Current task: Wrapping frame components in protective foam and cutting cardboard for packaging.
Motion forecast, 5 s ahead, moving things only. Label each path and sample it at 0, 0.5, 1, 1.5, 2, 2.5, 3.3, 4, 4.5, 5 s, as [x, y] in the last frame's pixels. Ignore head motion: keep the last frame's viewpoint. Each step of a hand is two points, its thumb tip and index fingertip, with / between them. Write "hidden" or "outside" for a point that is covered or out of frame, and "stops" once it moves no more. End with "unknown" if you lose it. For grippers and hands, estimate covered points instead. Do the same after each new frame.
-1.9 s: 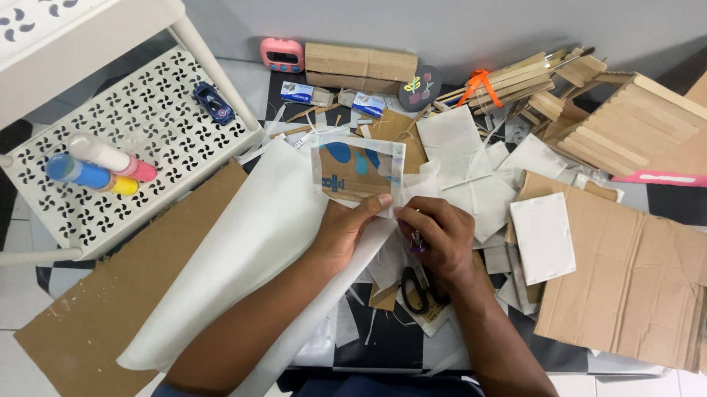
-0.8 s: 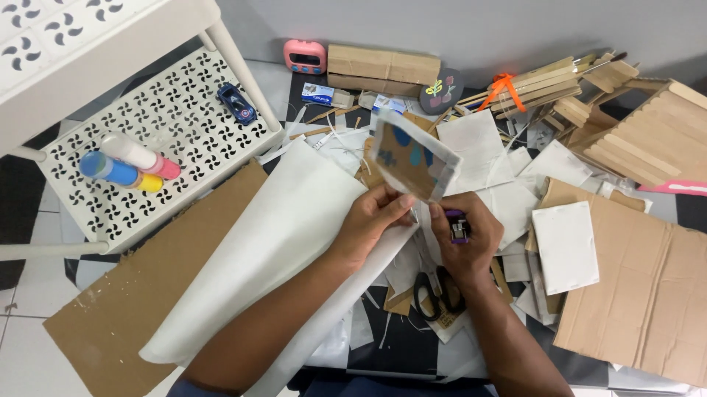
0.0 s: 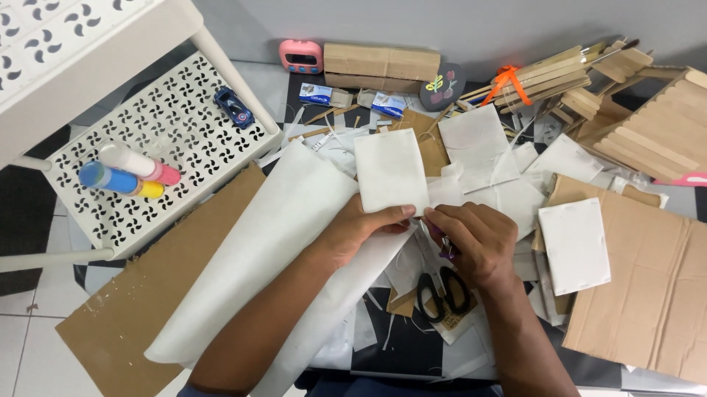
small white-wrapped cardboard panel: [392, 173] [383, 171] [384, 173] [383, 175] [384, 176] [381, 165] [408, 184] [417, 191] [401, 202] [405, 205]
purple mini stapler: [444, 241] [438, 207] [430, 212] [426, 214] [427, 212] [449, 204] [476, 217] [474, 217] [464, 219] [459, 230]
left hand: [414, 210]/[413, 203] [422, 208]/[417, 193] [420, 210]/[416, 195] [416, 210]/[413, 195] [415, 210]/[410, 193] [412, 203]/[405, 190] [409, 213]/[405, 192] [419, 217]/[415, 202] [416, 216]/[412, 197] [423, 223]/[419, 202]
right hand: [430, 210]/[427, 214] [432, 220]/[432, 192] [419, 223]/[437, 201] [418, 221]/[434, 200] [420, 219]/[433, 203] [448, 204]/[452, 184] [433, 205]/[446, 198] [439, 205]/[447, 202] [428, 206]/[429, 208] [425, 215]/[432, 218]

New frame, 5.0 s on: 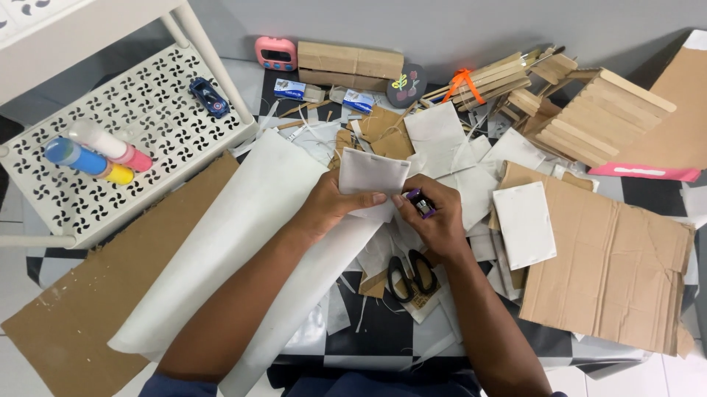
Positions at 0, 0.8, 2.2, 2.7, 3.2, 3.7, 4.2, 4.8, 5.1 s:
small white-wrapped cardboard panel: [371, 183] [376, 184] [376, 186] [379, 189] [368, 179] [383, 168] [389, 162] [390, 166] [385, 155]
purple mini stapler: [421, 204] [420, 202] [409, 208] [409, 211] [409, 195] [438, 184] [447, 183] [448, 184] [435, 192]
left hand: [388, 198]/[385, 181] [388, 209]/[387, 190] [388, 207]/[374, 191] [386, 210]/[377, 190] [373, 195]/[371, 176] [369, 176]/[363, 161] [369, 174]/[359, 160] [372, 182]/[365, 175] [364, 172]/[361, 165]
right hand: [390, 191]/[396, 194] [394, 188]/[407, 208] [390, 218]/[397, 203] [389, 222]/[398, 210] [400, 206]/[401, 190] [416, 185]/[422, 179] [413, 182]/[424, 177] [414, 183]/[429, 176] [393, 189]/[412, 173]

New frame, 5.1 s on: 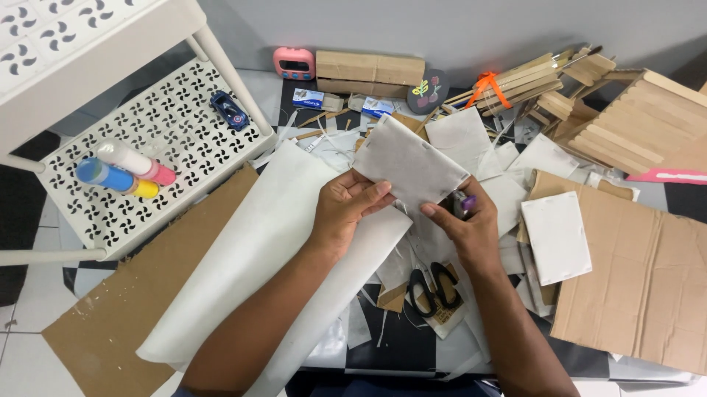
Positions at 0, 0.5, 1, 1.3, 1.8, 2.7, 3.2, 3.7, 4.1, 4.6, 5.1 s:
small white-wrapped cardboard panel: [410, 165] [408, 171] [410, 180] [401, 169] [407, 173] [408, 175] [396, 162] [405, 170] [401, 185] [415, 186] [414, 189]
purple mini stapler: [463, 204] [455, 206] [462, 201] [457, 199] [414, 209] [413, 209] [421, 207] [477, 192] [470, 192] [470, 198] [469, 203]
left hand: [388, 184]/[384, 176] [391, 187]/[388, 175] [395, 195]/[389, 183] [393, 190]/[382, 183] [402, 196]/[393, 191] [405, 196]/[396, 192] [391, 186]/[385, 177] [400, 192]/[389, 181] [375, 177]/[381, 176] [389, 192]/[387, 190] [409, 209]/[405, 200]
right hand: [418, 201]/[437, 184] [414, 203]/[426, 182] [416, 205]/[433, 176] [427, 206]/[438, 193] [409, 218]/[413, 194] [401, 214]/[407, 205] [417, 208]/[416, 191] [446, 187]/[454, 179] [442, 186]/[448, 178] [437, 194]/[447, 191] [437, 194]/[442, 190]

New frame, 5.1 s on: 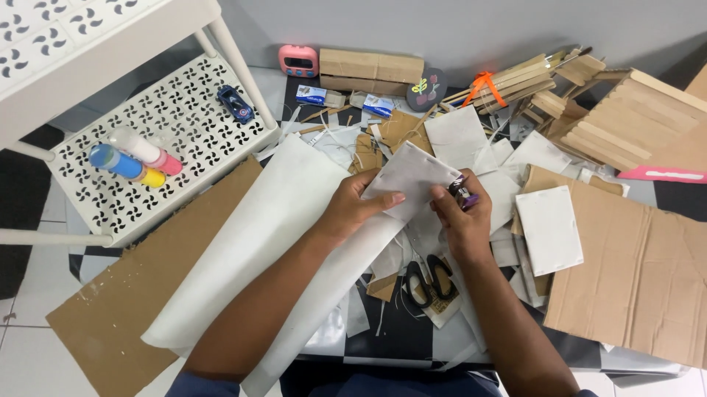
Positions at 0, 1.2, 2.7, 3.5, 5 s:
small white-wrapped cardboard panel: [411, 182] [482, 145] stops
purple mini stapler: [463, 194] [503, 183] [426, 187] [416, 194] [414, 250]
large white foam sheet: [276, 247] [276, 247] [276, 247] [256, 249] [313, 259]
left hand: [406, 198]/[401, 189] [380, 173]/[391, 164] [377, 175]/[388, 175] [351, 236]/[348, 216] [373, 266]/[367, 217]
right hand: [433, 186]/[438, 182] [488, 158]/[513, 142] [414, 189]/[425, 156] [400, 206]/[419, 169] [535, 250]/[576, 186]

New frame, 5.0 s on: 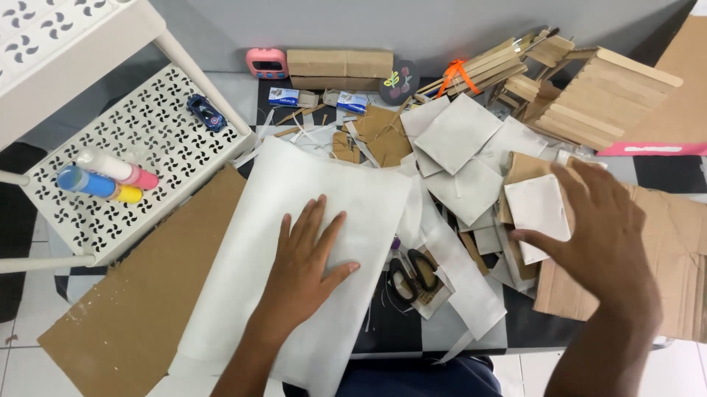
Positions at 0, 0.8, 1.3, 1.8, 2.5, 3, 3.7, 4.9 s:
large white foam sheet: [298, 259] [296, 265] [284, 266] stops
small white-wrapped cardboard panel: [539, 217] [562, 205] [486, 234] [417, 212] [364, 233] [360, 236] [358, 229] [412, 271]
large creased notched cardboard sheet: [624, 256] [608, 268] [547, 279] [472, 270] [473, 261] [469, 260] [466, 254] [466, 234]
left hand: [355, 263]/[344, 214] [357, 259]/[344, 215] [395, 315]/[399, 225] [340, 227]/[373, 219] [358, 237]/[362, 210] [347, 233]/[355, 201] [346, 229]/[353, 196] [376, 256]/[393, 236]
right hand: [513, 235]/[551, 167] [568, 204]/[593, 165] [503, 206]/[503, 180] [445, 192]/[451, 162] [364, 279]/[360, 201] [363, 288]/[351, 209] [365, 280]/[348, 203] [405, 324]/[409, 248]

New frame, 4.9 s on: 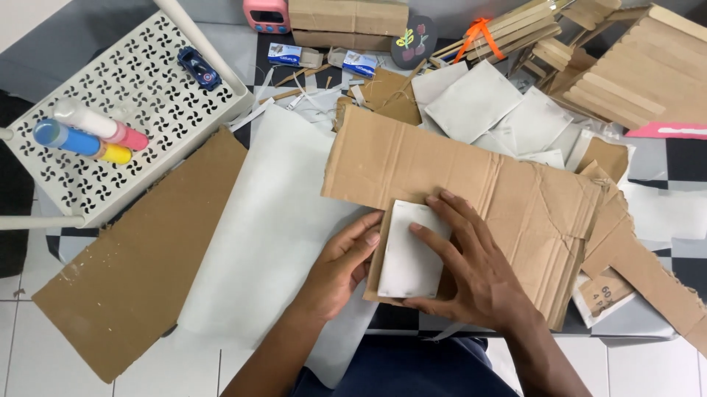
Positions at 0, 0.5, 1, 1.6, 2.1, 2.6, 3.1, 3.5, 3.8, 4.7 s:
small white-wrapped cardboard panel: [413, 250] [399, 256] [398, 253] [352, 233] [304, 212] [314, 205] [310, 204] [304, 203] [291, 204] [304, 193]
large creased notched cardboard sheet: [475, 215] [463, 207] [461, 205] [412, 169] [350, 133] [355, 121] [362, 121] [366, 118] [364, 112] [372, 96]
black-handled scissors: [415, 257] [415, 257] [415, 257] [415, 257] [415, 257] [421, 254] [453, 263] [467, 277] [450, 278] [429, 284]
left hand: [377, 232]/[396, 213] [374, 233]/[389, 212] [392, 244]/[396, 215] [342, 223]/[347, 197] [293, 208]/[289, 182] [302, 202]/[299, 179] [296, 200]/[294, 176] [290, 200]/[287, 172] [277, 204]/[273, 173] [288, 196]/[280, 160]
right hand: [402, 304]/[412, 226] [386, 305]/[400, 234] [385, 302]/[394, 234] [428, 287]/[460, 226] [416, 269]/[435, 250] [410, 262]/[421, 229] [453, 280]/[442, 226] [461, 301]/[448, 250] [441, 307]/[436, 268] [431, 323]/[408, 267]

